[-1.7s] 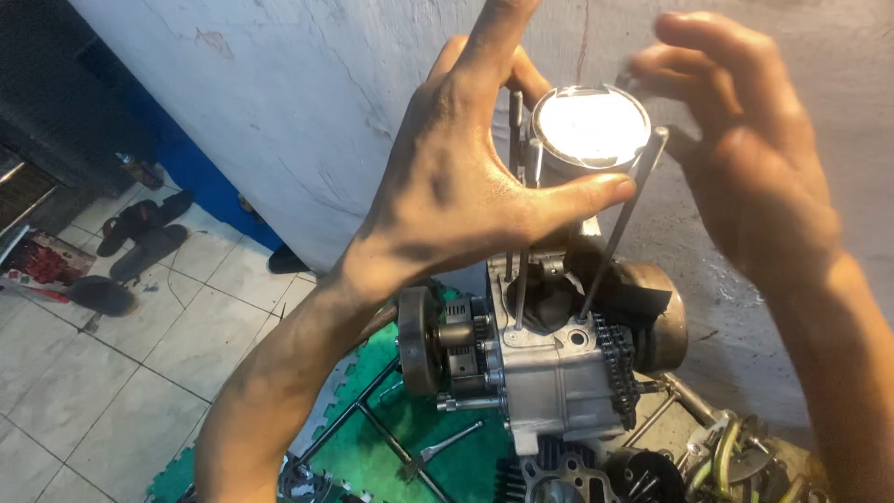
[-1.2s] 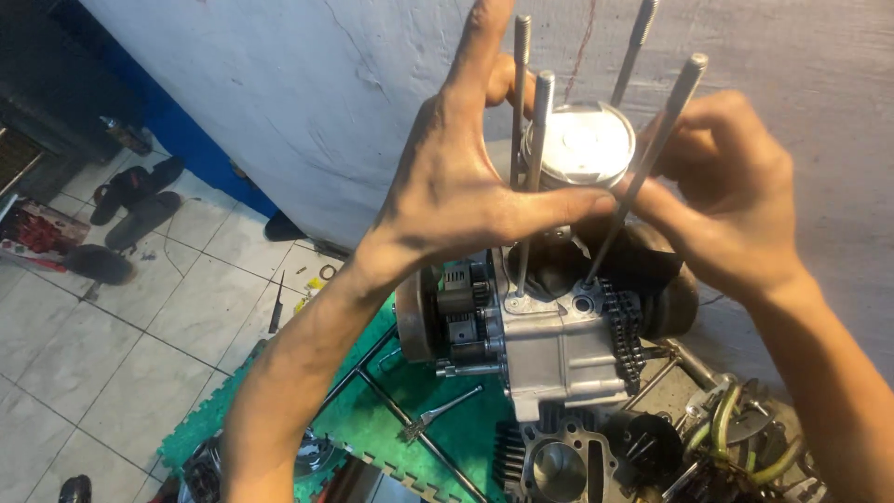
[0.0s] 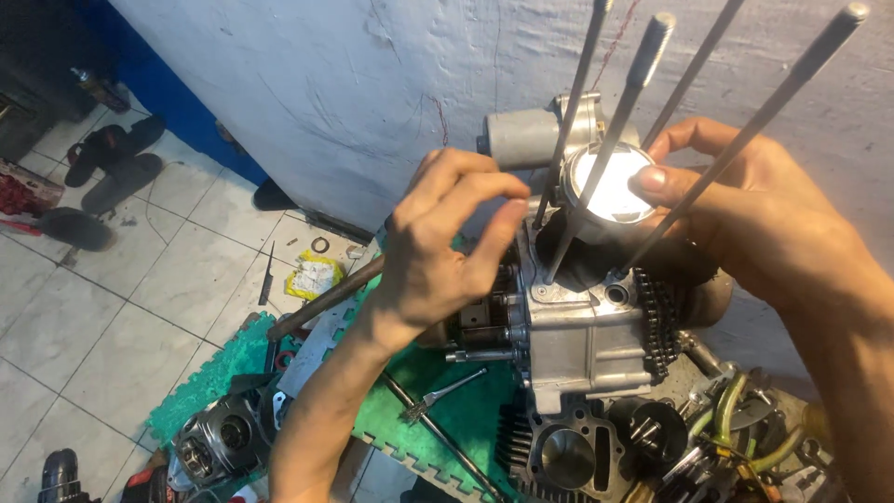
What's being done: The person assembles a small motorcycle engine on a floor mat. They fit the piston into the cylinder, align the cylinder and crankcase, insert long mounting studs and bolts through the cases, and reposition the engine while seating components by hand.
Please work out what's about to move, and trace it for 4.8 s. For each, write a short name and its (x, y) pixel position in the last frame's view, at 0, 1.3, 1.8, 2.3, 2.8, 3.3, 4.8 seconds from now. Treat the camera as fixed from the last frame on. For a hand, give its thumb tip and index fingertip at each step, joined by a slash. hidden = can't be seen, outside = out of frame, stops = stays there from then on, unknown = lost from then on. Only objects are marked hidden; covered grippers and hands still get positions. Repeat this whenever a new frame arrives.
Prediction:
silver piston: (612, 191) (596, 195) (587, 201) (612, 179) (613, 191) (609, 187) (614, 213)
small steel piston pin: hidden (529, 210) (535, 205) (552, 193) (550, 200) (546, 203) (551, 217)
left hand: (523, 206)/(515, 180) (547, 224)/(536, 185) (538, 217)/(531, 192) (557, 203)/(546, 187) (559, 206)/(553, 193) (560, 206)/(561, 182) (553, 232)/(549, 198)
right hand: (649, 182)/(649, 168) (632, 190)/(634, 169) (621, 173)/(616, 144) (691, 214)/(708, 156) (604, 242)/(703, 198) (589, 234)/(666, 188) (638, 249)/(691, 189)

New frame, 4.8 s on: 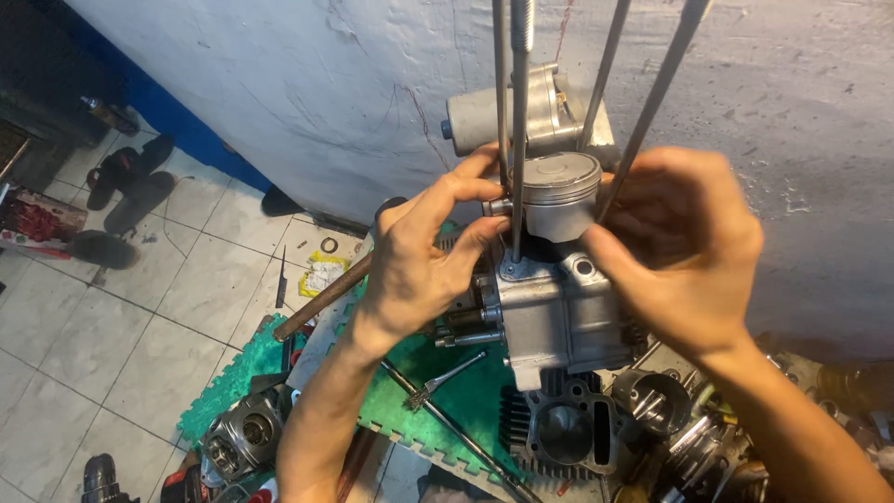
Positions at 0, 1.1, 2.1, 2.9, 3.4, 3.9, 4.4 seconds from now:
silver piston: (559, 196) (542, 186) (541, 189) (543, 191) (549, 197) (545, 196) (572, 190)
left hand: (502, 222)/(491, 189) (485, 208)/(483, 183) (532, 274)/(478, 202) (549, 261)/(503, 209) (500, 261)/(484, 218) (492, 225)/(548, 128) (514, 210)/(564, 143)
right hand: (589, 229)/(632, 162) (585, 191)/(586, 133) (569, 275)/(607, 186) (564, 281)/(619, 191) (561, 259)/(633, 170) (532, 242)/(616, 167) (528, 212)/(634, 175)

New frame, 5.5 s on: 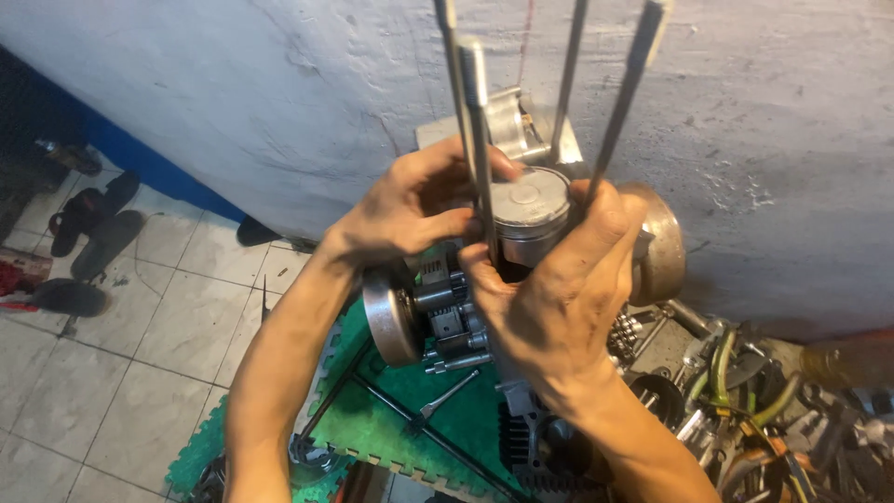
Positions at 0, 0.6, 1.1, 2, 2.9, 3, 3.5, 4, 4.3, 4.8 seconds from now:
silver piston: (529, 212) (530, 206) (519, 211) (519, 215) (528, 208) (528, 208) (528, 208) (508, 214) (520, 216) (589, 226)
engine crankcase with long studs: (510, 296) (510, 296) (510, 296) (510, 296) (510, 296) (510, 296) (518, 299) (508, 298) (511, 298) (551, 301)
left hand: (483, 226)/(506, 168) (543, 288)/(491, 241) (563, 291)/(488, 230) (533, 275)/(485, 223) (456, 284)/(427, 245) (355, 259)/(353, 255) (420, 130)/(429, 139) (418, 165)/(398, 171) (414, 190)/(374, 199) (457, 211)/(402, 218)
right hand: (482, 231)/(592, 184) (569, 279)/(607, 185) (544, 312)/(589, 208) (572, 291)/(584, 176) (608, 296)/(627, 240) (606, 354)/(642, 293) (472, 424)/(599, 324) (507, 405)/(563, 310) (548, 412)/(595, 303) (604, 400)/(637, 294)

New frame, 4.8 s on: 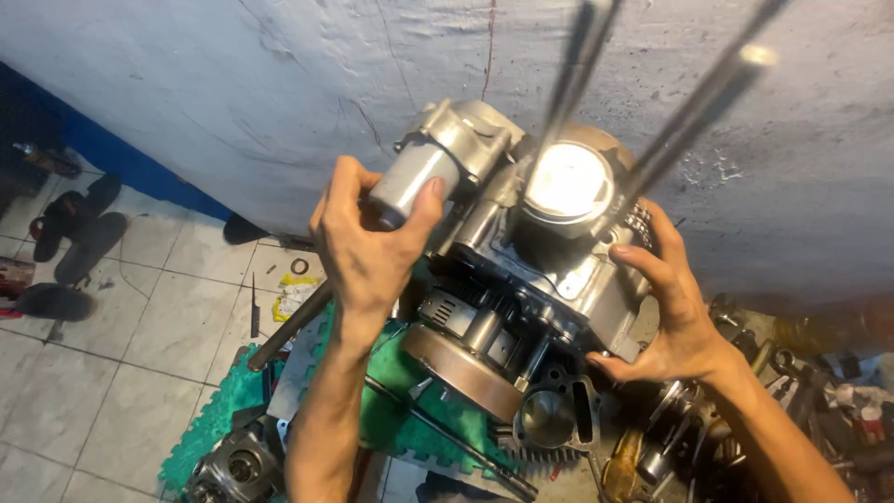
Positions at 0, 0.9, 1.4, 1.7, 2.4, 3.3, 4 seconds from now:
silver piston: (567, 189) (560, 200) (552, 204) (596, 200) (514, 147) (560, 180) (620, 165)
engine crankcase with long studs: (538, 268) (531, 277) (524, 274) (547, 274) (507, 245) (528, 263) (557, 254)
left hand: (436, 184)/(380, 196) (421, 301)/(371, 181) (457, 186)/(392, 138) (490, 179)/(432, 126) (439, 162)/(382, 122) (459, 187)/(393, 158) (491, 184)/(431, 130)
right hand: (593, 358)/(618, 252) (584, 369)/(614, 263) (556, 376)/(608, 274) (568, 375)/(634, 276) (559, 343)/(590, 228) (586, 357)/(614, 246) (599, 354)/(646, 248)

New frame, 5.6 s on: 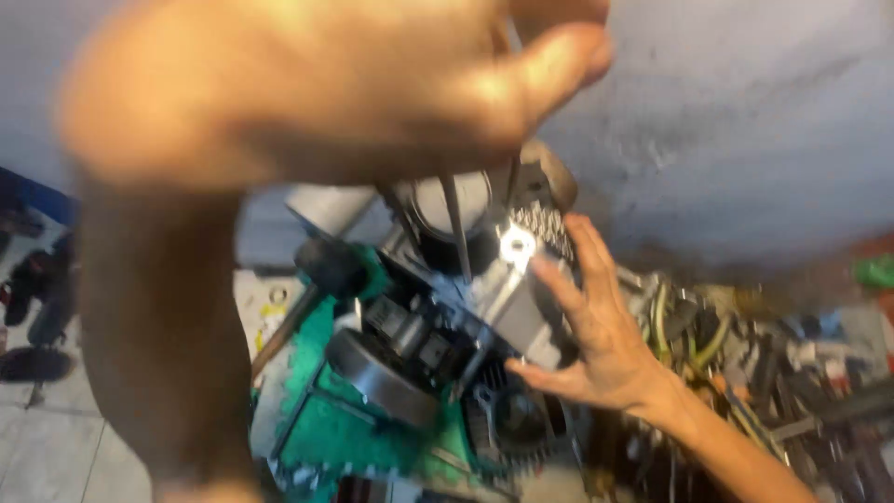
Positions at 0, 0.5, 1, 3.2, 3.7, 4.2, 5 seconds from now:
silver piston: (450, 204) (442, 174) (457, 176) (442, 163) (522, 131) (507, 153) (462, 142)
engine crankcase with long studs: (454, 279) (479, 267) (511, 247) (513, 221) (575, 196) (532, 233) (468, 225)
finned cylinder block: (517, 416) (517, 416) (525, 408) outside hidden hidden hidden
left hand: (592, 53)/(577, 40) (482, 139)/(316, 10) (584, 134)/(453, 37) (447, 136)/(406, 97) (522, 110)/(425, 59) (525, 149)/(424, 35) (525, 139)/(444, 79)
right hand: (515, 361)/(538, 259) (520, 411)/(551, 337) (527, 457)/(522, 368) outside unknown

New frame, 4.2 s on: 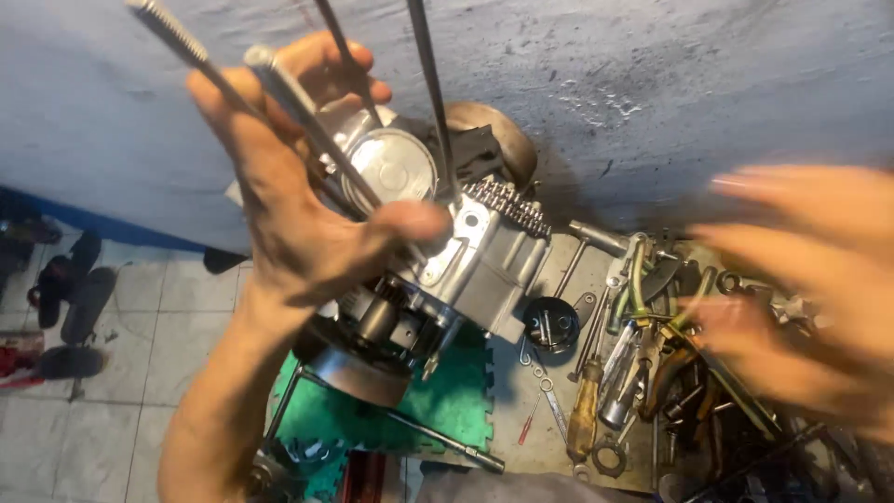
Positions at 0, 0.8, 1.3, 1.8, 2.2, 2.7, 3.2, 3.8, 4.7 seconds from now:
silver piston: (390, 173) (389, 156) (393, 140) (359, 155) (370, 168) (433, 172) (403, 212) (375, 255) (371, 138)
engine crankcase with long studs: (419, 251) (401, 239) (417, 227) (406, 229) (423, 241) (440, 242) (415, 266) (384, 296) (399, 225)
left hand: (394, 172)/(300, 61) (405, 160)/(346, 98) (370, 119)/(319, 35) (364, 181)/(334, 139) (369, 186)/(340, 143) (320, 215)/(300, 151) (229, 328)/(237, 276) (177, 360)/(196, 300) (209, 239)/(224, 203)

